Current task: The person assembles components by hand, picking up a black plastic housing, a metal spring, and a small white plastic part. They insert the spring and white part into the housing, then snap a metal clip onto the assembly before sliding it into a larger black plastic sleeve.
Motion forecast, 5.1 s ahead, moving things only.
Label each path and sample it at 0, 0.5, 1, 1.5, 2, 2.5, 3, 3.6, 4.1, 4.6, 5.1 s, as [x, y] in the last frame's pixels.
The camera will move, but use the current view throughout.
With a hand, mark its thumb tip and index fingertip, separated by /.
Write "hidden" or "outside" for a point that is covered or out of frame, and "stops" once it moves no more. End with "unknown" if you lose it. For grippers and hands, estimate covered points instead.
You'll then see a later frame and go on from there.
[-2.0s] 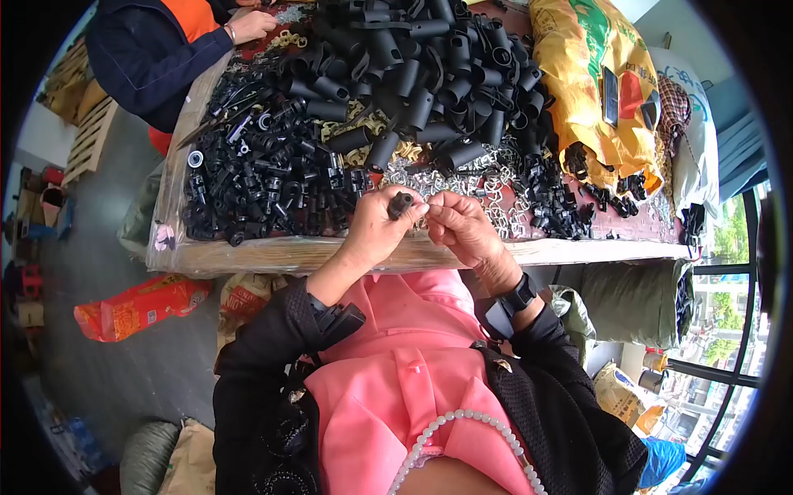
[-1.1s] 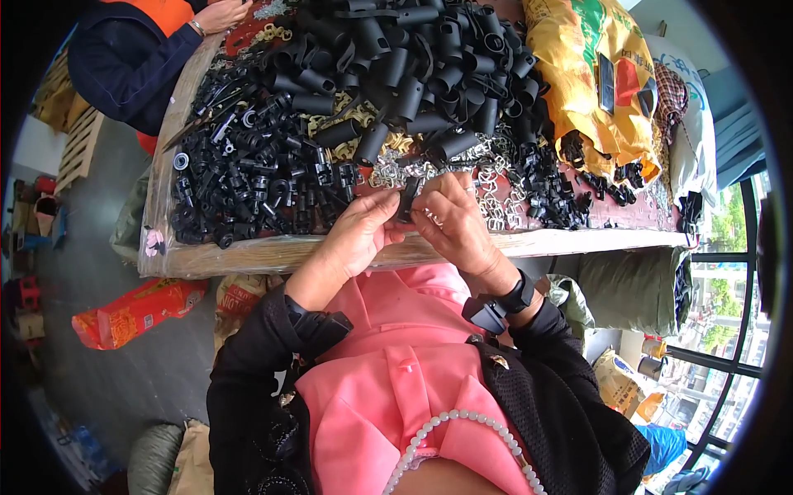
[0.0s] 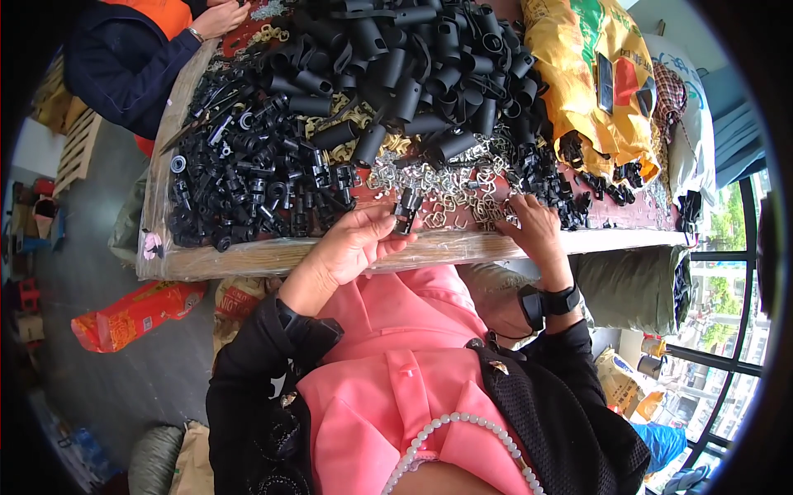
small black plastic housing: [408, 210] [410, 202] [421, 197] [424, 203] [422, 209] [414, 207] [420, 216] [422, 224] stops
tiny metal spring: hidden hidden [461, 189] [438, 209] [431, 215] [437, 211] [430, 229] hidden hidden hidden hidden
left hand: [390, 218]/[406, 207] [394, 211]/[407, 205] [402, 204]/[414, 200] [408, 209]/[418, 209] [401, 212]/[418, 214] [395, 214]/[413, 207] [404, 224]/[416, 213] [404, 231]/[418, 225] [408, 231]/[421, 221] [405, 228]/[417, 221] [401, 234]/[415, 228]
right hand: [509, 219]/[514, 205] [477, 177]/[475, 175] [473, 186]/[463, 192] [447, 211]/[438, 224] [440, 216]/[436, 218] [440, 220]/[443, 220] [436, 235]/[441, 229] [437, 249]/[439, 239] stops

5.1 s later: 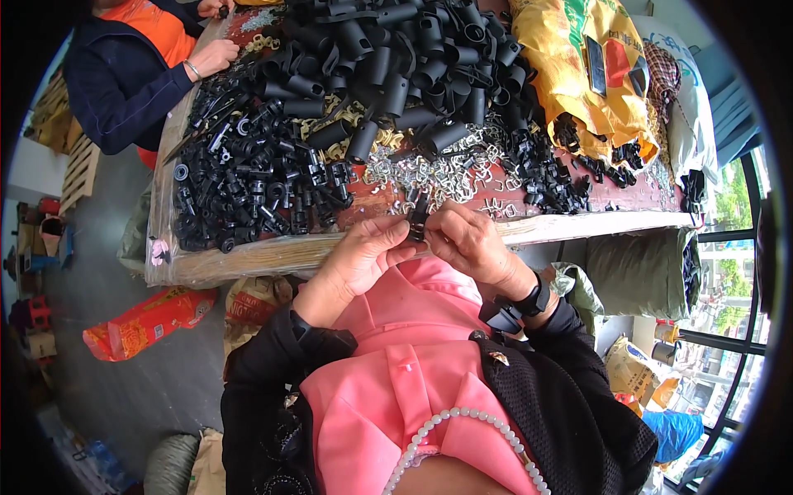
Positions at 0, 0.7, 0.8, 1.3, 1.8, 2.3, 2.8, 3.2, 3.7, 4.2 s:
small black plastic housing: [419, 218] [379, 201] [352, 191] [338, 188] [364, 182] [386, 189] [389, 201] [391, 205] [393, 210] [364, 194]
small off-white plastic part: hidden hidden hidden hidden [395, 169] [398, 183] [402, 201] [395, 214] [395, 223] [367, 201]
left hand: [397, 225]/[410, 218] [366, 211]/[379, 205] [343, 203]/[356, 196] [327, 203]/[341, 196] [349, 194]/[366, 188] [370, 201]/[385, 193] [375, 216]/[383, 200] [373, 218]/[384, 202] [378, 214]/[391, 210] [357, 200]/[366, 197]
right hand: [433, 235]/[436, 227] [414, 225]/[418, 214] [399, 200]/[404, 191] [372, 145]/[375, 133] [396, 176]/[391, 165] [403, 198]/[399, 188] [414, 197]/[408, 192] [406, 209]/[403, 205] [398, 205]/[402, 193] [421, 195]/[412, 187]

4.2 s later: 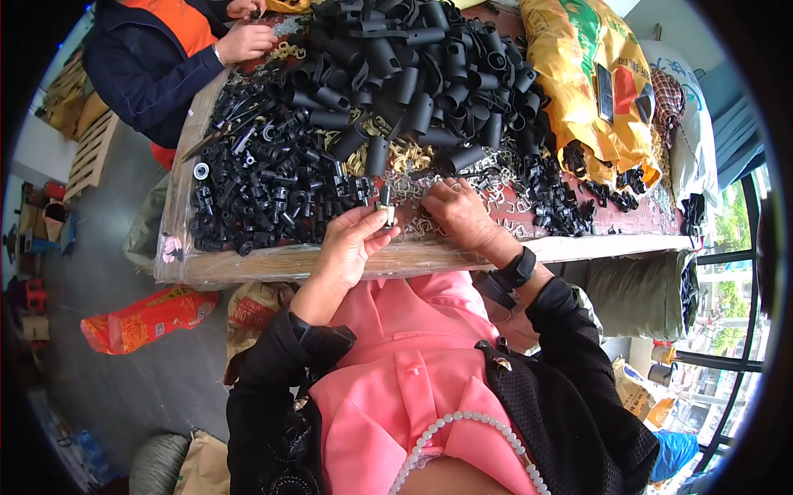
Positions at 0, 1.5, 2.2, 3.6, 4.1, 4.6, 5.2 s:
small black plastic housing: [385, 208] [421, 228] [406, 215] hidden hidden hidden hidden
large black plastic sleeve: [466, 158] [466, 158] [464, 164] [443, 243] [438, 246] [473, 257] hidden
small off-white plastic part: [388, 215] hidden [403, 223] hidden hidden hidden hidden
left hand: [379, 213]/[387, 211] [408, 231]/[420, 227] [396, 216]/[407, 214] [415, 237]/[418, 222] [422, 249]/[413, 208] [434, 256]/[421, 212] [354, 203]/[368, 183]
right hand: [437, 212]/[429, 204] [424, 242]/[422, 218] [459, 171]/[463, 149] [438, 260]/[426, 225] [439, 262]/[424, 207] [462, 281]/[455, 233] [583, 295]/[590, 292]

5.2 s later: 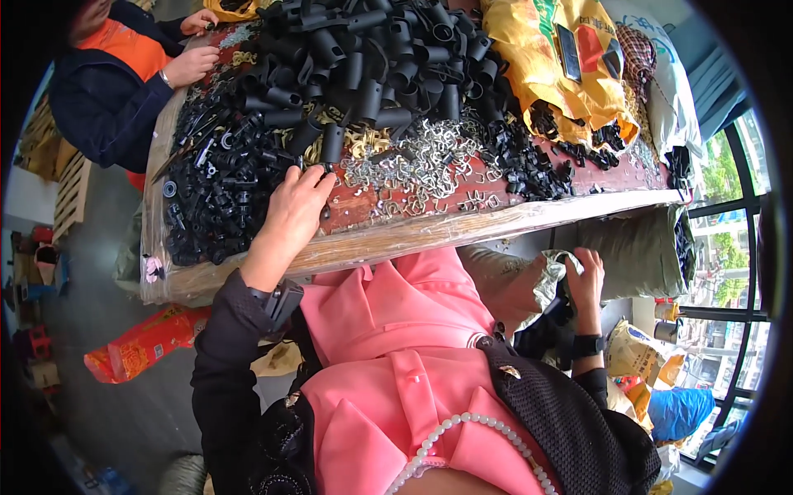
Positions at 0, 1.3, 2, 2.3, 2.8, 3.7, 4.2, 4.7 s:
small black plastic housing: hidden [337, 202] [360, 218] [359, 221] [353, 210] [380, 228] [377, 213] [379, 218]
left hand: [316, 198]/[326, 176] [350, 206]/[352, 203] [380, 221]/[373, 213] [379, 215]/[370, 212] [368, 209]/[370, 206] [373, 226]/[386, 216] [364, 222]/[377, 210] [364, 220]/[379, 215]
right hand: [570, 259]/[578, 255] [417, 192]/[419, 189] [386, 212]/[385, 217] [386, 206]/[385, 218] [381, 209]/[380, 216] [396, 232]/[391, 224] [429, 190]/[429, 176] [453, 167]/[454, 165]

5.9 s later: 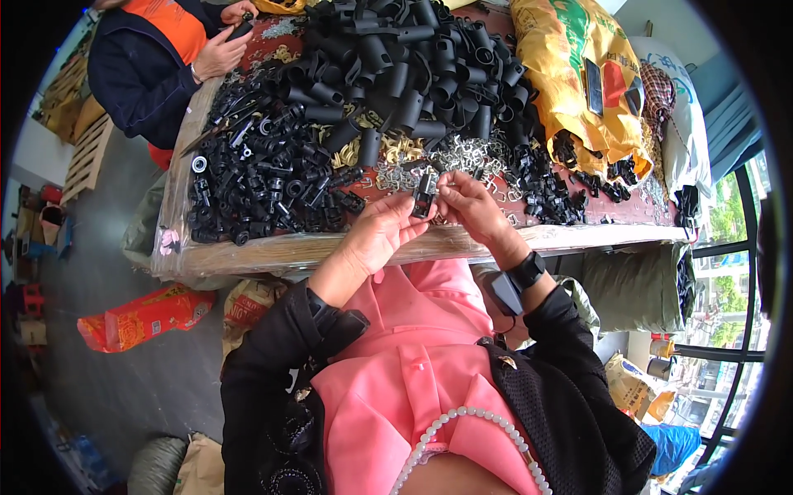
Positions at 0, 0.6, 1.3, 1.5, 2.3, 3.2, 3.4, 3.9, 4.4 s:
small black plastic housing: [424, 197] [423, 193] [418, 202] [419, 206] [423, 217] [397, 211] [391, 209] [404, 206] [408, 211]
small off-white plastic part: hidden hidden hidden hidden hidden [416, 152] [416, 152] [425, 196] [410, 219]
tiny metal spring: [437, 188] [436, 191] [433, 210] [435, 205] hidden hidden hidden hidden hidden
left hand: [407, 201]/[419, 197] [407, 194]/[414, 195] [398, 201]/[419, 199] [400, 207]/[415, 202] [407, 221]/[418, 216] [386, 220]/[395, 216] [381, 217]/[390, 213] [392, 214]/[402, 209] [392, 218]/[402, 213]
right hand: [443, 188]/[443, 191] [441, 188]/[439, 189] [441, 208]/[441, 213] [442, 207]/[443, 214] [435, 227]/[439, 225] [413, 164]/[417, 153] [417, 155]/[426, 149] [437, 181]/[425, 194] [420, 212]/[415, 218]

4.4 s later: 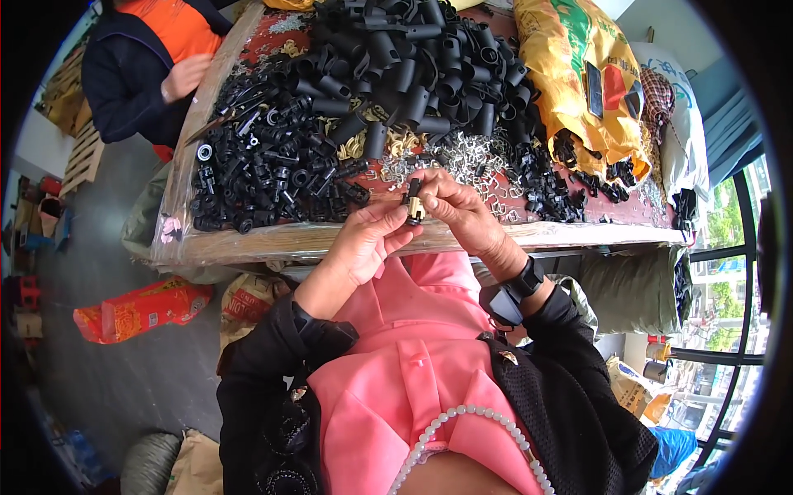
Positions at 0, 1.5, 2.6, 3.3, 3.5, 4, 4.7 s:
small black plastic housing: [414, 202] [391, 201] [409, 205] [402, 204] [401, 205] [410, 200] [409, 204]
large black plastic sleeve: [434, 125] [434, 125] [434, 125] [435, 128] [446, 125] [522, 138] [448, 201]
small off-white plastic part: [416, 209] [392, 206] hidden [400, 211] [399, 211] [407, 209] hidden
left hand: [398, 208]/[408, 203] [382, 203]/[391, 205] [399, 202]/[405, 199] [390, 205]/[400, 204] [390, 206]/[397, 200] [398, 204]/[407, 195] [405, 202]/[412, 192]
right hand: [426, 202]/[421, 208] [418, 170]/[417, 158] [415, 208]/[414, 185] [440, 138]/[439, 116] [445, 138]/[450, 114] [547, 133]/[532, 126] [441, 207]/[430, 185]

